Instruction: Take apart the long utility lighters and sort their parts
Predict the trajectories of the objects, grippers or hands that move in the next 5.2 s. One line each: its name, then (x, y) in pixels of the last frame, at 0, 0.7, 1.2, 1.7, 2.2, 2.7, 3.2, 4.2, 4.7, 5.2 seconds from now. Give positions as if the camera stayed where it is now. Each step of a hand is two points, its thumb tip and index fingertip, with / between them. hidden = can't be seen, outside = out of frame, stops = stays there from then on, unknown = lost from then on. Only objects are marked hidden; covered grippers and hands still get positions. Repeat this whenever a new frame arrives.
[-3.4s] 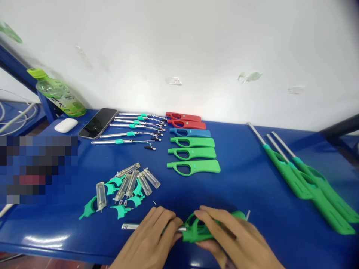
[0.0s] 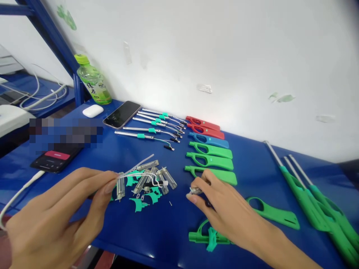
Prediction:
metal nozzle tube with wires: hidden (120, 181) (125, 179) (126, 183) (128, 182) (127, 183) (127, 184) (134, 171) (142, 147) (150, 160)
clear fuel tank: (196, 191) (191, 196) (194, 201) (189, 197) (188, 198) (187, 197) (185, 195) (207, 194) stops
right hand: (192, 195)/(193, 195) (179, 200)/(192, 199) (189, 197)/(196, 204) (179, 200)/(191, 199) (178, 200)/(190, 201) (173, 200)/(188, 198) (173, 209)/(188, 197) (242, 207)/(225, 196) unknown

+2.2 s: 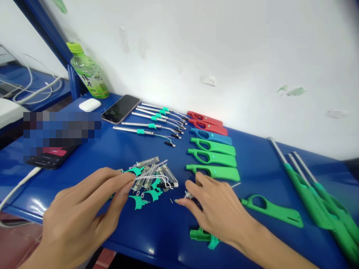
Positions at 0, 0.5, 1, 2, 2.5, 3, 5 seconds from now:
green lighter base shell: (202, 235) (202, 235) (202, 235) (202, 235) (202, 235) (202, 235) (229, 229)
metal nozzle tube with wires: (126, 180) (126, 181) (126, 182) (132, 168) (140, 143) (149, 156) (145, 132)
clear fuel tank: (190, 195) (188, 194) (186, 192) (209, 191) stops
dark-handled screwdriver: (227, 189) (228, 190) (230, 191) hidden hidden hidden (278, 268)
left hand: (126, 184)/(134, 181) (126, 185)/(133, 180) (126, 183)/(133, 180) (148, 165)/(153, 160) (153, 142)/(152, 145) (161, 156)/(166, 156) (169, 170)/(180, 164)
right hand: (179, 198)/(191, 198) (173, 197)/(189, 195) (174, 206)/(189, 195) (246, 206)/(228, 194) unknown

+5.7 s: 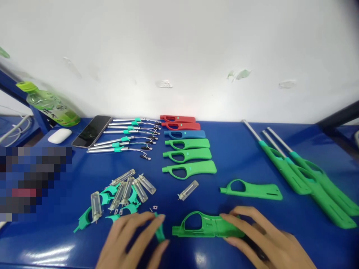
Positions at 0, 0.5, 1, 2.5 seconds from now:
green lighter cover shell: (252, 191) (253, 190) (229, 220) (210, 192)
green lighter base shell: (208, 226) (206, 222) (206, 222) (205, 196)
clear fuel tank: (188, 190) (188, 190) (188, 190) (170, 206)
dark-handled screwdriver: (258, 250) (270, 250) (285, 250) hidden
right hand: (238, 237)/(219, 218) (265, 200)/(262, 184) (254, 230)/(244, 205) (225, 199)/(218, 183)

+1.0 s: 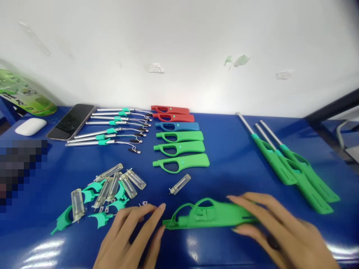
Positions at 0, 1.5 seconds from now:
green lighter cover shell: (220, 214) (202, 186)
green lighter base shell: (194, 220) (197, 191)
clear fuel tank: (181, 184) (160, 202)
left hand: (153, 228)/(165, 208) (143, 216)/(150, 204)
right hand: (244, 223)/(234, 198) (216, 193)/(210, 177)

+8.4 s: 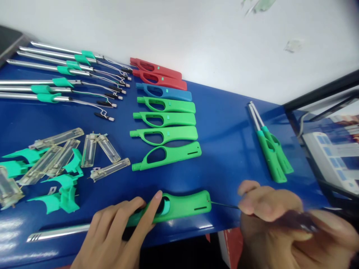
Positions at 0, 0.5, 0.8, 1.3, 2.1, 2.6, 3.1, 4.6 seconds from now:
dark-handled screwdriver: (266, 214) (287, 220) (263, 211) (222, 196) (221, 219) (221, 232) (237, 248) (224, 214)
green lighter base shell: (175, 207) (175, 206) (176, 207) (178, 212) (175, 218) (186, 230) (200, 262) (179, 227)
green lighter cover shell: hidden hidden hidden hidden hidden hidden (200, 256) (182, 217)
metal nozzle tube with wires: (66, 232) (66, 231) (67, 230) (58, 240) (44, 254) outside outside (71, 252)
teal lighter trigger: (165, 207) (165, 207) (166, 207) (165, 209) (163, 213) (176, 229) (188, 254) (175, 223)
right hand: (242, 217)/(244, 200) (245, 212)/(242, 200) (216, 199)/(211, 202) (196, 194)/(191, 196) (89, 156)/(98, 155) (186, 255)/(188, 223) (195, 268)/(219, 252) (172, 244)/(168, 207)

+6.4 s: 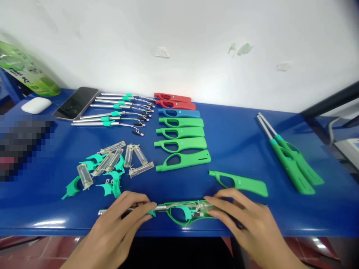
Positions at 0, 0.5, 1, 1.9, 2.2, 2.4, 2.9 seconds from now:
dark-handled screwdriver: (238, 223) (239, 223) (238, 224) (242, 226) (245, 228) (267, 221) (236, 243)
green lighter base shell: (194, 214) (198, 213) (197, 213) (201, 213) (201, 212) (203, 207) (188, 220)
metal nozzle tube with wires: (132, 210) (124, 209) (115, 210) (126, 215) (127, 214) (124, 215) (115, 219)
clear fuel tank: (206, 205) (206, 205) (206, 206) (207, 206) (211, 206) (233, 194) (197, 211)
teal lighter trigger: (187, 213) (187, 212) (176, 214) (144, 181) stops
left hand: (143, 215)/(157, 201) (165, 216)/(181, 208) (153, 217)/(166, 208) (176, 208)/(193, 203) (179, 207)/(195, 203) (176, 206)/(193, 201) (174, 218)/(187, 211)
right hand: (216, 209)/(205, 200) (215, 210)/(204, 198) (215, 210)/(204, 198) (223, 210)/(211, 200) (226, 208)/(214, 200) (241, 202)/(234, 192) (213, 219)/(197, 212)

